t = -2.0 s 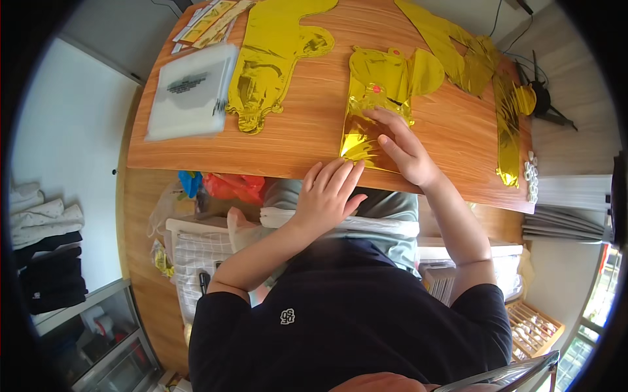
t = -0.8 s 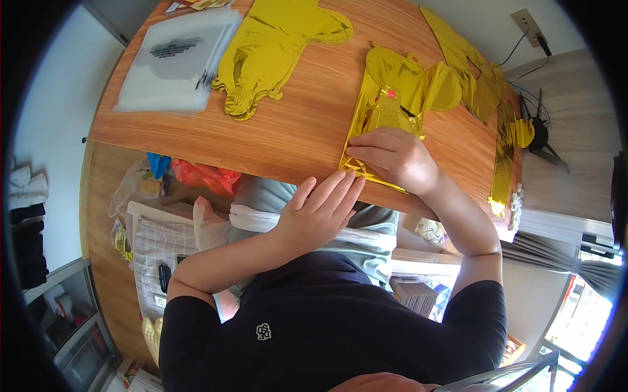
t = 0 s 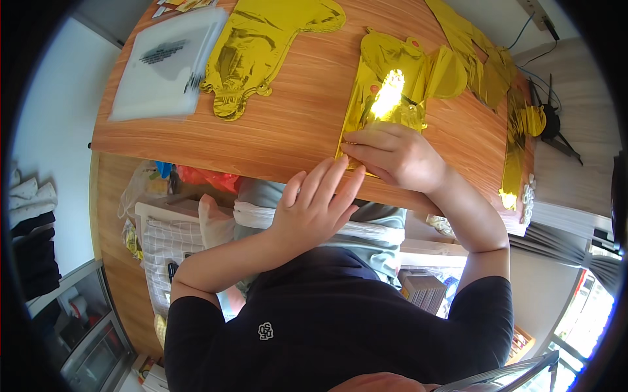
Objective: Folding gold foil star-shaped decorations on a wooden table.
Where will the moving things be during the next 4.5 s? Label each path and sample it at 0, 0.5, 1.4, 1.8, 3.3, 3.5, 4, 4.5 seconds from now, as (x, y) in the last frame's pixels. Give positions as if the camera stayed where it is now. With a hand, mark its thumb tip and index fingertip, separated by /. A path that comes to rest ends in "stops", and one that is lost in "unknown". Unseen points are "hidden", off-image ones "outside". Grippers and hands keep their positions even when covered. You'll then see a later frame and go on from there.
left hand: (355, 206)/(355, 169) (352, 205)/(348, 165) (344, 141)/(350, 131) (345, 141)/(355, 128) (342, 144)/(360, 125) (344, 147)/(357, 124) (335, 159)/(356, 128) (343, 156)/(356, 128)
right hand: (366, 160)/(347, 148) (370, 152)/(357, 136) (373, 130)/(365, 120) (372, 117)/(372, 100) (371, 120)/(365, 105) stops

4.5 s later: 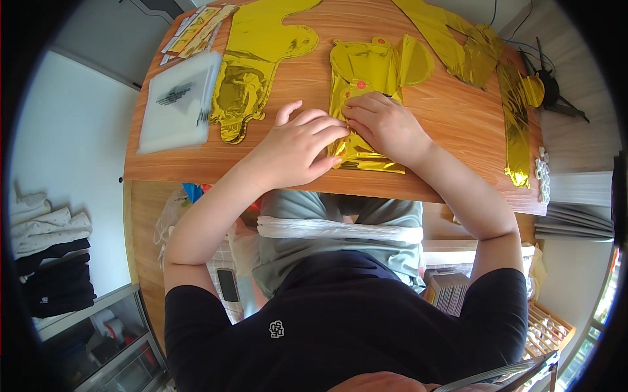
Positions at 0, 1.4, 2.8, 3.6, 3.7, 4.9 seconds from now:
left hand: (337, 161)/(344, 134) (380, 199)/(370, 148) (380, 200)/(375, 149) (381, 203)/(385, 153) (381, 203)/(385, 153) (387, 201)/(385, 150)
right hand: (354, 124)/(350, 113) (395, 157)/(407, 154) (388, 165)/(384, 140) (403, 165)/(404, 143) (404, 166)/(407, 145) (405, 170)/(403, 160)

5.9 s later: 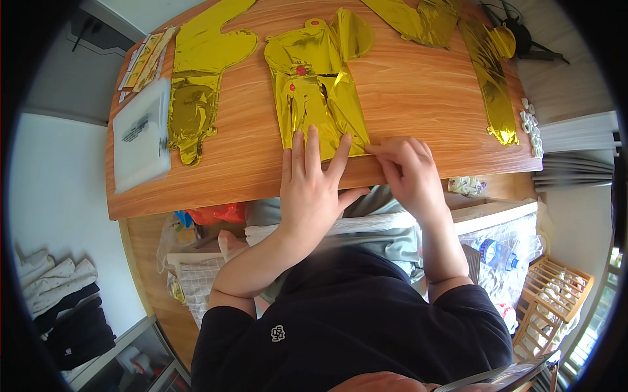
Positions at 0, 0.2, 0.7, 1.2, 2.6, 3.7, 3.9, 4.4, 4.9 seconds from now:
gold foil balloon with red stickers: (316, 90) (316, 90) (331, 106) (333, 108) (335, 108) (335, 108) (332, 109) (333, 109) (339, 128)
left hand: (361, 190)/(348, 136) (361, 190)/(348, 137) (356, 212)/(355, 163) (359, 211)/(358, 164) (358, 214)/(362, 167) (357, 213)/(362, 165) (356, 213)/(361, 166) (352, 205)/(359, 165) (353, 230)/(356, 190)
right hand: (385, 156)/(378, 148) (392, 159)/(385, 149) (371, 198)/(366, 180) (360, 155)/(340, 136) (357, 145)/(337, 114) (353, 149)/(326, 94) (358, 151)/(346, 124) (374, 189)/(360, 152) (371, 195)/(357, 180)

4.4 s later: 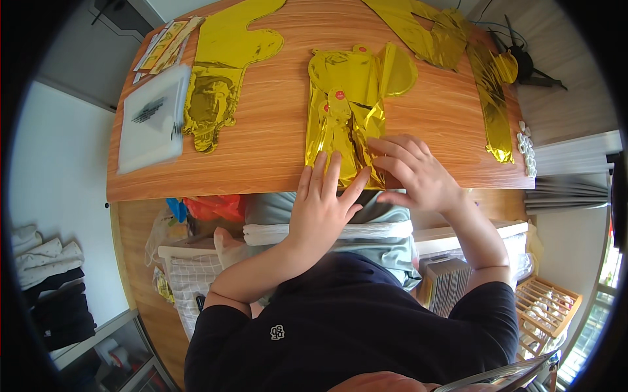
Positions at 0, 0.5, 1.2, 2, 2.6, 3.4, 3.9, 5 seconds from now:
gold foil balloon with red stickers: (348, 116) (353, 133) (353, 135) (357, 144) stops
left hand: (356, 208)/(368, 169) (357, 232)/(365, 192) (329, 211)/(352, 201) (322, 190)/(314, 160) (319, 201)/(329, 189) (326, 200)/(339, 188) (324, 204)/(341, 192) (326, 204)/(341, 194)
right hand: (380, 193)/(371, 156) (376, 199)/(366, 183) (377, 198)/(365, 186) (379, 203)/(369, 191) (376, 205)/(366, 194) (378, 201)/(367, 183) (376, 204)/(363, 187) (373, 204)/(361, 188)

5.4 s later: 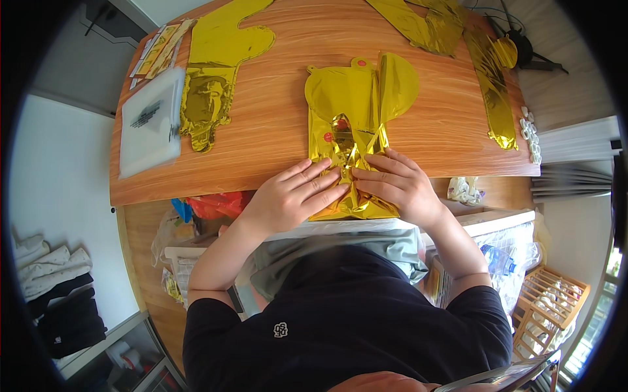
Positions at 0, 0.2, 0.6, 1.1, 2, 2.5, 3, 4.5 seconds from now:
gold foil balloon with red stickers: (351, 137) (351, 136) (348, 138) (347, 123) (342, 125) (344, 124) (345, 127) (336, 115)
left hand: (326, 199)/(341, 185) (327, 199)/(342, 184) (322, 196)/(346, 184) (327, 178)/(332, 148) (318, 174)/(330, 159) (319, 171)/(329, 156) (316, 175)/(330, 160) (324, 154)/(326, 134)
right hand: (374, 195)/(361, 183) (376, 195)/(361, 183) (376, 197)/(361, 182) (376, 166)/(371, 145) (359, 181)/(365, 121) (368, 167)/(380, 116) (368, 176)/(380, 127) (372, 130)/(373, 128)

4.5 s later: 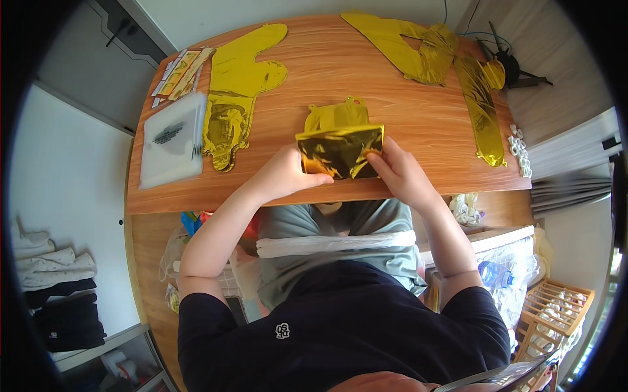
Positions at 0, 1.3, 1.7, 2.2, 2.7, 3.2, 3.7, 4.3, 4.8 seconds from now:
left hand: (329, 177)/(331, 159) (330, 152)/(330, 135) (321, 150)/(301, 113) (349, 165)/(357, 132) (350, 168)/(357, 137) (350, 171)/(358, 137) (352, 174)/(356, 136) (305, 156)/(315, 140) (296, 195)/(311, 176)
right hand: (371, 155)/(372, 153) (366, 153)/(372, 169) (364, 151)/(369, 158) (371, 155)/(375, 147) (379, 172)/(391, 158) (374, 188)/(374, 172) (375, 179)/(372, 163) (333, 164)/(342, 116) (340, 158)/(338, 125)

